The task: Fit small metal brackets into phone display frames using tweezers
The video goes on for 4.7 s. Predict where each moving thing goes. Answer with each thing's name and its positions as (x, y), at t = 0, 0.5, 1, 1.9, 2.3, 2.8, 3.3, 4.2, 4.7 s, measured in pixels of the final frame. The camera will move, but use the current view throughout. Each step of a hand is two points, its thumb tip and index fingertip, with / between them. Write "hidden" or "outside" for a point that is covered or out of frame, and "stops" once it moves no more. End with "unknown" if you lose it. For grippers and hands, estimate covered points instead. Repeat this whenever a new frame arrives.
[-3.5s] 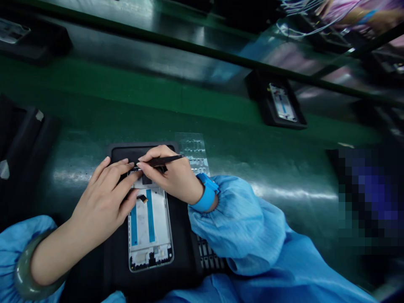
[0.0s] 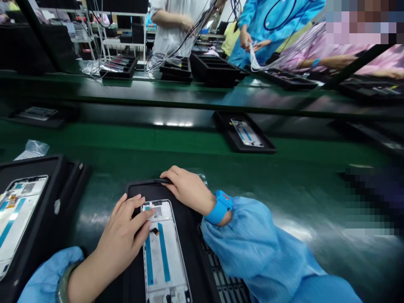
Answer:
black tweezers: (164, 180) (192, 137) (206, 142) (234, 150) (246, 139) (243, 149) (240, 178) (233, 244) (247, 232)
black tray with phone frame: (165, 251) (156, 156) (154, 131) stops
black tray with phone frame: (244, 132) (244, 132) (237, 131) (225, 136) (217, 132) (205, 140) (150, 255) (149, 241) (149, 241)
clear sheet of metal brackets: (218, 269) (218, 269) (218, 269) (218, 269) (218, 269) (218, 269) (218, 269) (222, 262) (235, 280)
left hand: (145, 221)/(155, 212) (135, 206)/(140, 189) (139, 208)/(142, 195) (150, 159)/(146, 150) (150, 168)/(146, 158) (142, 161)/(141, 151) unknown
right hand: (164, 185)/(162, 178) (186, 140)/(189, 140) (236, 151)/(234, 144) (230, 154)/(229, 147) (236, 145)/(242, 147) (225, 157)/(237, 163) (195, 277)/(196, 265) (222, 244)/(216, 236) (226, 232)/(223, 233)

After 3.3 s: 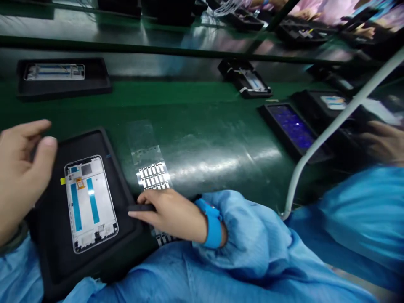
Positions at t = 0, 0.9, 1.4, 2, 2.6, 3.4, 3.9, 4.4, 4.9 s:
black tweezers: (176, 118) (169, 176) (178, 163) (173, 157) (171, 156) (170, 163) (168, 169) (172, 172) (224, 140)
black tray with phone frame: (85, 206) (97, 192) stops
clear sheet of metal brackets: (153, 178) (159, 191) (163, 200) (158, 187) (161, 187) (166, 198) (168, 203) (166, 202) (177, 195)
right hand: (133, 208)/(140, 200) (160, 178)/(157, 174) (160, 168)/(160, 169) (156, 159)/(154, 166) (158, 160)/(157, 165) (160, 167)/(158, 170) (157, 175)/(154, 175) (162, 177)/(155, 170) (208, 148)/(197, 134)

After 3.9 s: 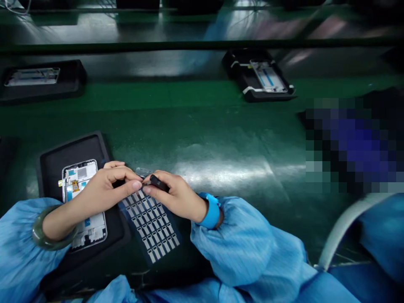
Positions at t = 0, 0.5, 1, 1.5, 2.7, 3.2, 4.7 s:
black tweezers: (157, 183) (159, 187) (221, 161) (196, 167) (162, 168) (83, 163) (90, 167)
black tray with phone frame: (82, 202) (82, 202) (82, 202) (82, 202) (78, 198) (72, 210) (76, 205)
clear sheet of metal brackets: (151, 221) (148, 219) (166, 212) (163, 209) (150, 165) stops
small metal bracket: hidden hidden hidden hidden (132, 173) (55, 174) (63, 176)
left hand: (142, 184)/(140, 186) (137, 174)/(142, 176) (145, 199)/(146, 154) (163, 201)/(164, 171) (80, 182)/(77, 161) (70, 197)/(72, 180) (70, 196)/(76, 182)
right hand: (142, 189)/(142, 187) (147, 191)/(141, 182) (197, 168)/(190, 148) (184, 163)/(190, 162) (153, 165)/(161, 163) (60, 167)/(84, 161) (73, 173)/(83, 168)

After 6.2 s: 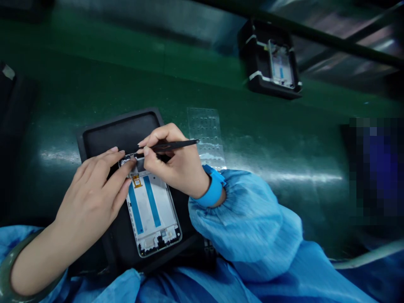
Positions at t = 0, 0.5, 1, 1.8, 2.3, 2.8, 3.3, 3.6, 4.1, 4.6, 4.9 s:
black tweezers: (167, 146) (168, 147) (164, 148) (160, 157) (163, 156) (160, 147) (162, 154) (154, 158) (162, 160) (159, 166) (155, 156)
right hand: (146, 152)/(149, 148) (143, 152)/(148, 147) (141, 154)/(144, 151) (139, 158)/(140, 158) (139, 158)/(143, 158) (139, 151)/(142, 152) (143, 153)/(143, 154) (137, 155)/(136, 155) (139, 158)/(138, 158) (135, 163)/(131, 160) (134, 155)/(130, 155)

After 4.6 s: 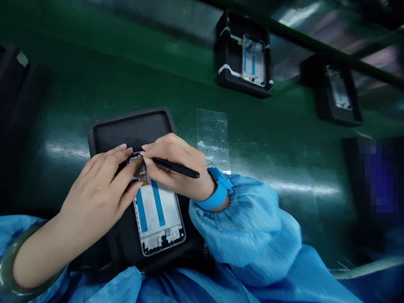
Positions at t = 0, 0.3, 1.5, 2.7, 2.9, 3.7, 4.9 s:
black tweezers: (170, 166) (167, 156) (173, 141) (173, 160) (178, 152) (175, 148) (178, 159)
right hand: (145, 161)/(143, 158) (145, 153)/(141, 153) (151, 145)/(150, 146) (149, 155)/(147, 153) (153, 152)/(153, 151) (151, 149)/(150, 149) (149, 159)/(150, 156)

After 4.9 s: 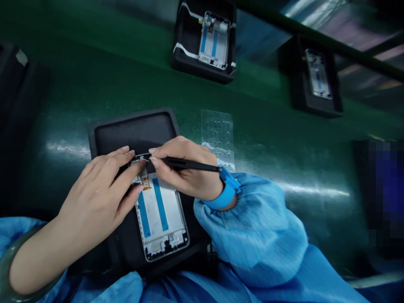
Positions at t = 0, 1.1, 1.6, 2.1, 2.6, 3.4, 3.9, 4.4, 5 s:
black tweezers: (182, 163) (184, 161) (181, 163) (187, 155) (180, 167) (181, 177) (172, 161) (176, 153) (176, 160)
right hand: (151, 162)/(153, 159) (153, 161)/(155, 157) (149, 163)/(151, 159) (154, 159)/(158, 151) (151, 164)/(151, 161) (149, 173)/(145, 167) (147, 159)/(140, 159) (151, 156)/(149, 154) (149, 158)/(145, 155)

